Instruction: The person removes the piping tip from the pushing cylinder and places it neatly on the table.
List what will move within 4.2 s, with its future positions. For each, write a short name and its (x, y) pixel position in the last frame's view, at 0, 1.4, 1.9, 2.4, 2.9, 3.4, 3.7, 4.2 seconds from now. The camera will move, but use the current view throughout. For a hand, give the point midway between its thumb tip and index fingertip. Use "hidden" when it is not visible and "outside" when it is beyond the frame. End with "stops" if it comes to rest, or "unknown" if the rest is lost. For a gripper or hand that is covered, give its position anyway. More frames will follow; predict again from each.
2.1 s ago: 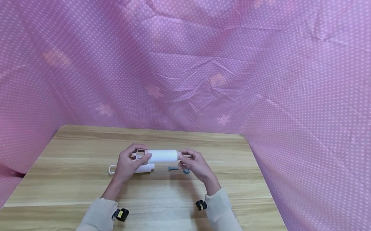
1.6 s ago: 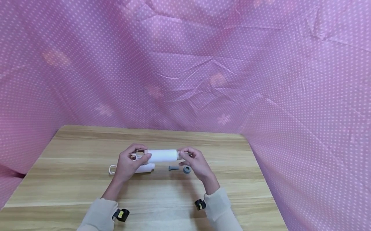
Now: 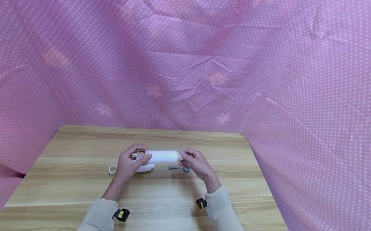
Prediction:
white piping cylinder with pink handle: (157, 157) (159, 156) (158, 156) (149, 146) (144, 146) (144, 149) stops
left hand: (146, 152) (148, 154) (149, 155) (139, 145) (136, 143) stops

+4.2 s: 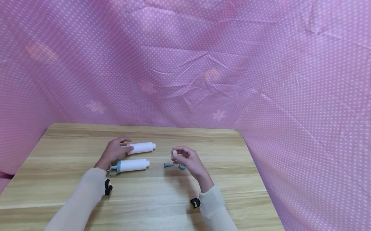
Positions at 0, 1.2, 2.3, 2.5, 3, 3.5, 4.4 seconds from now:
pink screw ring: (174, 154) (165, 153) (162, 154) (162, 153) (161, 154) (162, 155) (164, 155)
slender pink piping tip: (180, 155) hidden (169, 155) (168, 154) (167, 154) (167, 155) (161, 155)
left hand: (130, 143) (159, 152) stops
right hand: (170, 153) (162, 152) (166, 156) (169, 154) (169, 154) (167, 156) (165, 155)

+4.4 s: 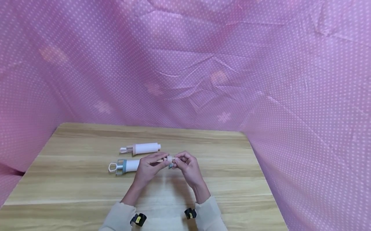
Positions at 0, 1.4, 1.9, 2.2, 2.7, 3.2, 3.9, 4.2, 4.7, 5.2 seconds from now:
pink screw ring: (170, 159) (172, 163) (172, 163) (172, 161) (172, 159) (175, 158) (180, 150) (183, 148) (187, 147) (187, 144)
slender pink piping tip: (167, 159) (166, 161) (166, 162) (165, 161) (166, 161) (169, 160) (169, 150) (172, 147) (174, 146) (175, 144)
left hand: (165, 158) (169, 160) (169, 160) (168, 159) (169, 158) (169, 159) (165, 149) (167, 146) (170, 143) (171, 142)
right hand: (172, 159) (172, 161) (172, 161) (171, 159) (169, 158) (173, 156) (178, 149) (180, 146) (183, 145) (183, 143)

